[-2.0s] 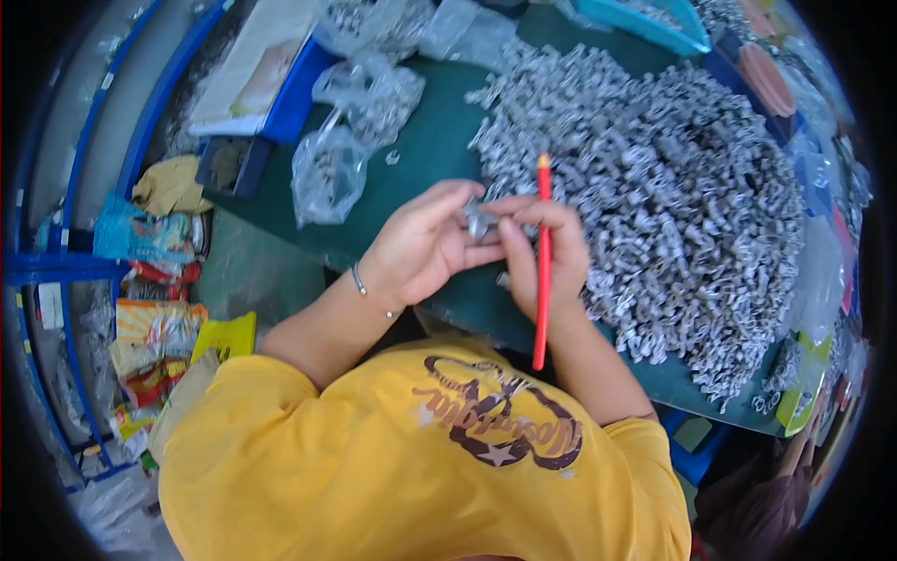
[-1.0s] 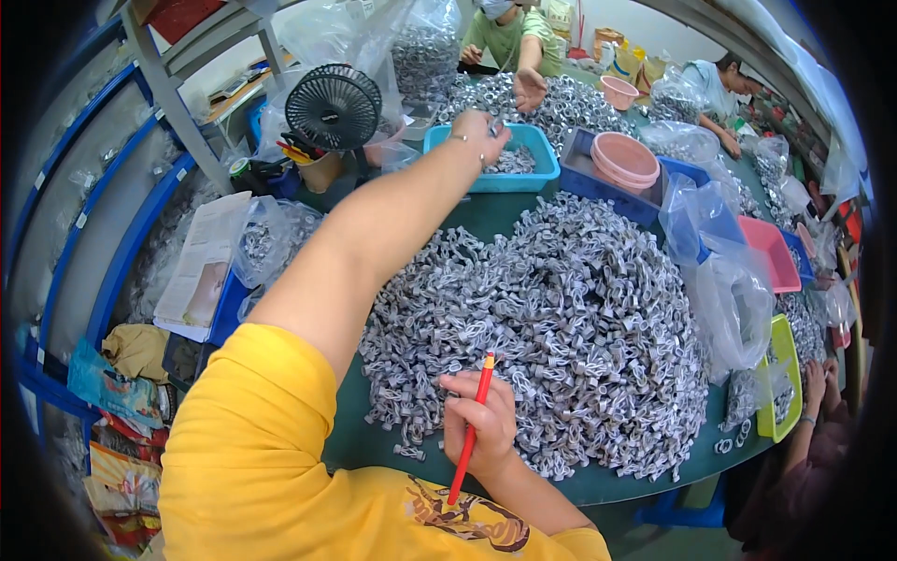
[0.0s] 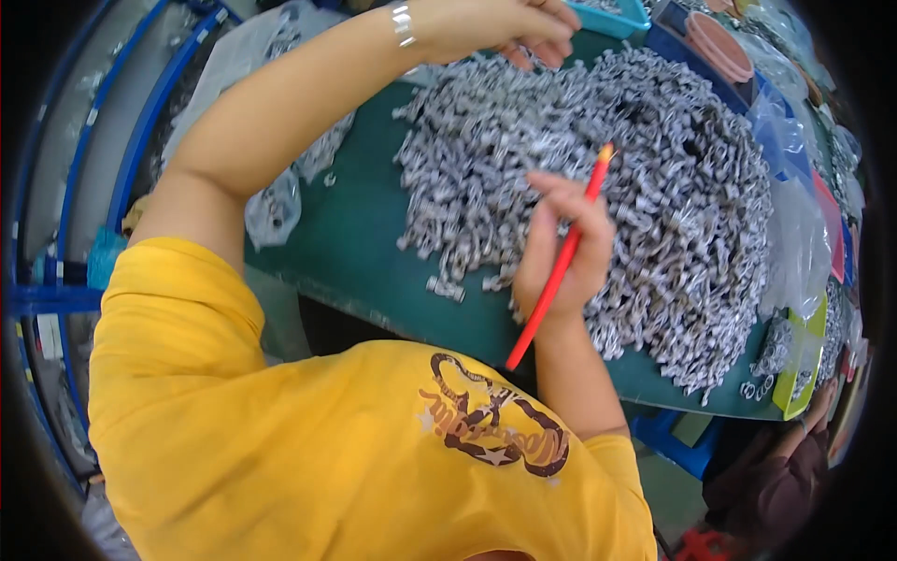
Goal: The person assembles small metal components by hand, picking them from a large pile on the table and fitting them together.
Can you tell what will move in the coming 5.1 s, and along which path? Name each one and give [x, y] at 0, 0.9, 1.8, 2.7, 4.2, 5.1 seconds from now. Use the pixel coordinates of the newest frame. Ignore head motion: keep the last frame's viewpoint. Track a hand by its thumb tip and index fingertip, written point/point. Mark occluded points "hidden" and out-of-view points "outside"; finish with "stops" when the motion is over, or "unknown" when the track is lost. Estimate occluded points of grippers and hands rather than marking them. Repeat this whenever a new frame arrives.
red pencil: [563, 258] [479, 326] [452, 342] [453, 302] [499, 361] [480, 394]
silver twisted metal link: hidden [454, 281] [433, 307] hidden [447, 322] [435, 348]
left hand: [563, 31]/[567, 33] [411, 282]/[421, 258] [412, 275]/[417, 269] [420, 276]/[422, 238] [443, 326]/[449, 304] [412, 347]/[418, 331]
right hand: [542, 201]/[556, 198] [470, 293]/[474, 290] [449, 320]/[441, 316] [446, 281]/[436, 265] [464, 322]/[475, 317] [444, 362]/[475, 363]

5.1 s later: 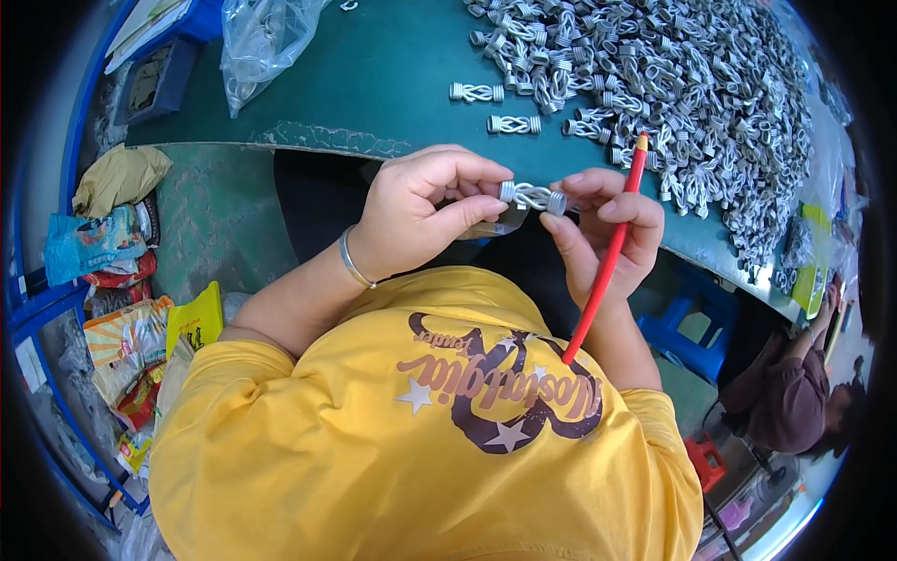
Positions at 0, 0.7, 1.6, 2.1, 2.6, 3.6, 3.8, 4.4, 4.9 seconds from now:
red pencil: [611, 252] [588, 198] [608, 224] [588, 212] [605, 222] [616, 203] [638, 207] [688, 233] [581, 176]
silver twisted metal link: [514, 125] [516, 130] [522, 170] [512, 162] [509, 151] [540, 138] [555, 151] hidden hidden
silver twisted metal link: [476, 93] [476, 93] [476, 93] [476, 93] [476, 93] [476, 93] [476, 93] [476, 93] [501, 122]
left hand: [489, 205]/[500, 179] [493, 137]/[495, 117] [502, 178]/[503, 166] [498, 171]/[492, 160] [492, 158]/[487, 151] [515, 152]/[524, 125] [532, 160]/[546, 140] outside [490, 125]/[490, 105]
right hand: [546, 218]/[605, 207] [562, 147]/[580, 142] [549, 182]/[587, 167] [555, 162]/[572, 131] [549, 163]/[561, 174] [549, 174]/[590, 165] [564, 179]/[612, 161] [664, 172]/[678, 171] [521, 136]/[544, 119]

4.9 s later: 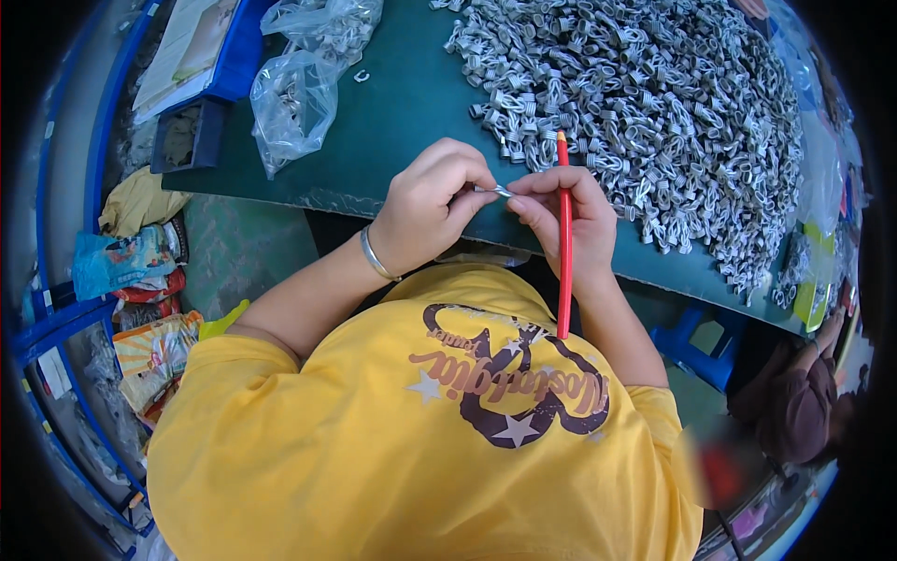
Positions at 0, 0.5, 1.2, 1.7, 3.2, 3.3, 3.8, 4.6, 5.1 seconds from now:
red pencil: [565, 234] [578, 238] [601, 258] [571, 193] [599, 238] [595, 239] [539, 193] [588, 235] [586, 245]
silver twisted metal link: [498, 191] [505, 211] [525, 215] [469, 187] [486, 194] [486, 194] [449, 172] hidden hidden
silver twisted metal link: hidden hidden hidden hidden [526, 199] [522, 200] [505, 198] [475, 195] [473, 193]
left hand: [489, 193]/[487, 179] [487, 214]/[483, 193] [496, 220]/[505, 204] [501, 198]/[500, 189] [506, 204]/[516, 185] [506, 202]/[518, 186] [474, 172]/[480, 171] [511, 219]/[512, 192] [502, 201]/[514, 189]
right hand: [514, 202]/[534, 185] [530, 204]/[546, 194] [527, 231]/[586, 224] [553, 171]/[570, 166] [537, 218]/[589, 202] [533, 219]/[585, 204] [518, 181]/[539, 173] [540, 208]/[568, 204] [526, 225]/[572, 218]

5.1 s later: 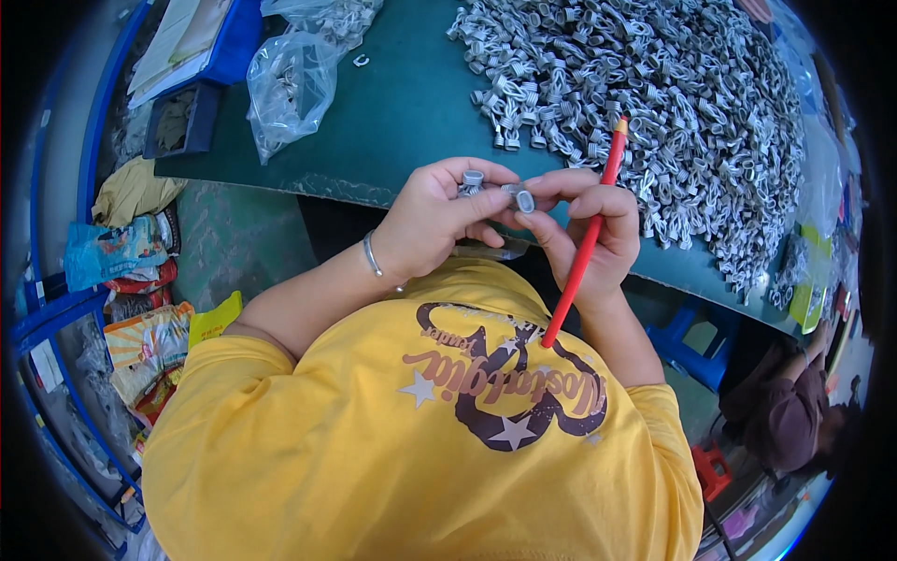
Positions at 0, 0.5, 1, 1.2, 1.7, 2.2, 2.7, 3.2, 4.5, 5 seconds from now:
red pencil: [589, 234] [604, 223] [590, 223] [595, 234] [591, 238] [579, 173] [581, 229] [579, 234] [581, 232] [595, 228]
silver twisted metal link: hidden [572, 177] [534, 194] [525, 202] [522, 201] [462, 182] [466, 175] [465, 189] [457, 180] hidden
silver twisted metal link: hidden hidden hidden hidden hidden hidden [525, 195] [530, 199] [475, 174] hidden
left hand: [502, 188]/[514, 177] [437, 229]/[446, 231] [511, 210]/[516, 190] [505, 211]/[510, 194] [500, 199]/[505, 178] [486, 181]/[489, 193] [503, 181]/[508, 168] [502, 200]/[509, 185] [502, 191]/[506, 172] [489, 173]/[493, 178]
right hand: [527, 213]/[575, 206] [597, 201]/[603, 193] [553, 205]/[580, 207] [550, 210]/[580, 203] [523, 226]/[585, 216] [572, 162]/[580, 159] [541, 193]/[564, 193] [534, 212]/[576, 206] [536, 201]/[564, 199] [546, 194]/[575, 190]

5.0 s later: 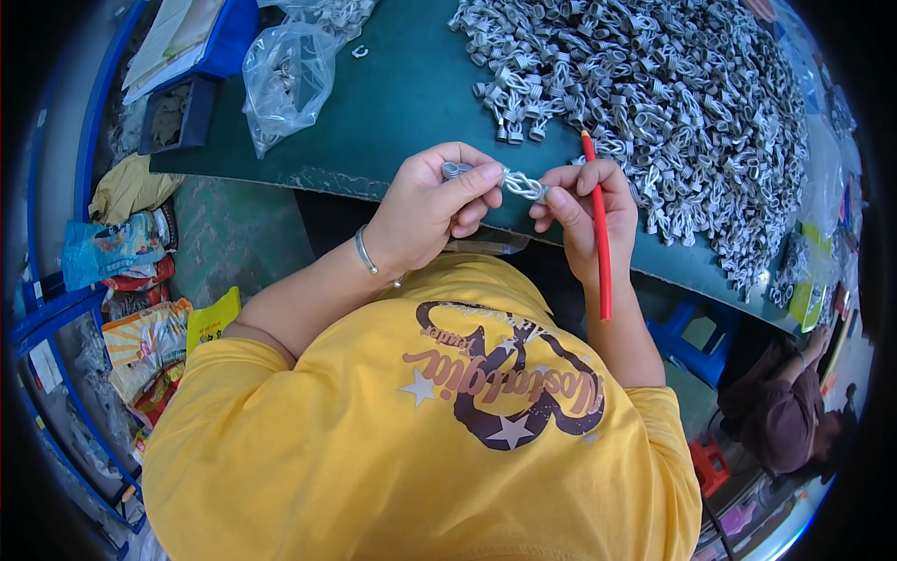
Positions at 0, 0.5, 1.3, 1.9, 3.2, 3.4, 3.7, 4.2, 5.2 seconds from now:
red pencil: [600, 224] [582, 235] [582, 206] [596, 227] [557, 156] [583, 182] [615, 213] [581, 226] [561, 178]
silver twisted metal link: hidden hidden [537, 161] [524, 194] hidden hidden hidden hidden hidden
silver twisted metal link: hidden hidden hidden hidden hidden [542, 143] [522, 185] [519, 187] [471, 158]
left hand: [492, 167]/[497, 172] [499, 177]/[510, 182] [492, 175]/[495, 166] [510, 203]/[513, 176] [439, 224]/[453, 219] [462, 273]/[479, 247] [500, 198]/[505, 167] [498, 196]/[503, 170] [488, 160]/[489, 152]
right hand: [551, 190]/[580, 186] [532, 206]/[580, 202] [553, 160]/[575, 167] [548, 191]/[574, 195] [556, 150]/[559, 141] [562, 151]/[582, 156] [558, 174]/[587, 174] [532, 200]/[578, 200] [529, 167]/[551, 163]

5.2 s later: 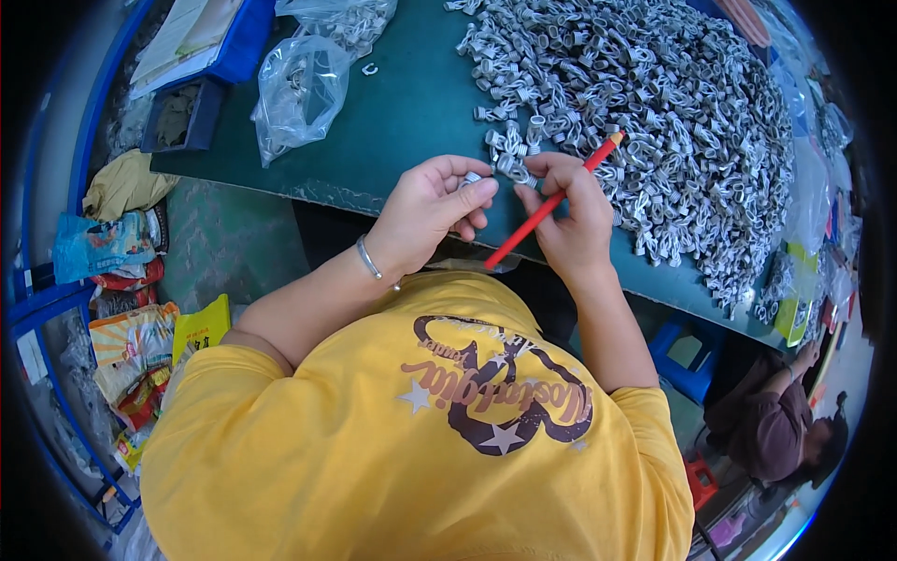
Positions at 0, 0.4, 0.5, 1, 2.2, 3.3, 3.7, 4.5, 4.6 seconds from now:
red pencil: [555, 201] [574, 233] [573, 236] [549, 219] [572, 245] [586, 226] [570, 240] [534, 173] [529, 173]
silver twisted metal link: [471, 180] [464, 219] [466, 226] hidden hidden hidden hidden hidden hidden
silver twisted metal link: [516, 171] [515, 189] [516, 192] [470, 186] [466, 205] hidden hidden hidden hidden
silver twisted metal link: hidden hidden hidden [513, 179] [520, 209] hidden hidden hidden hidden
silver twisted metal link: hidden hidden hidden hidden hidden [526, 187] [508, 209] [434, 230] [433, 229]
left hand: [487, 181]/[488, 174] [488, 181]/[494, 183] [491, 185]/[495, 183] [491, 189]/[493, 184] [493, 218]/[503, 197] [477, 282]/[482, 268] [481, 212]/[482, 197] [457, 174]/[463, 192] [459, 177]/[459, 191]
right hand: [525, 189]/[547, 187] [546, 194]/[570, 195] [545, 199]/[569, 200] [526, 206]/[547, 206] [528, 226]/[571, 224] [545, 200]/[585, 196] [531, 221]/[568, 211] [514, 162]/[534, 150] [510, 162]/[528, 144]

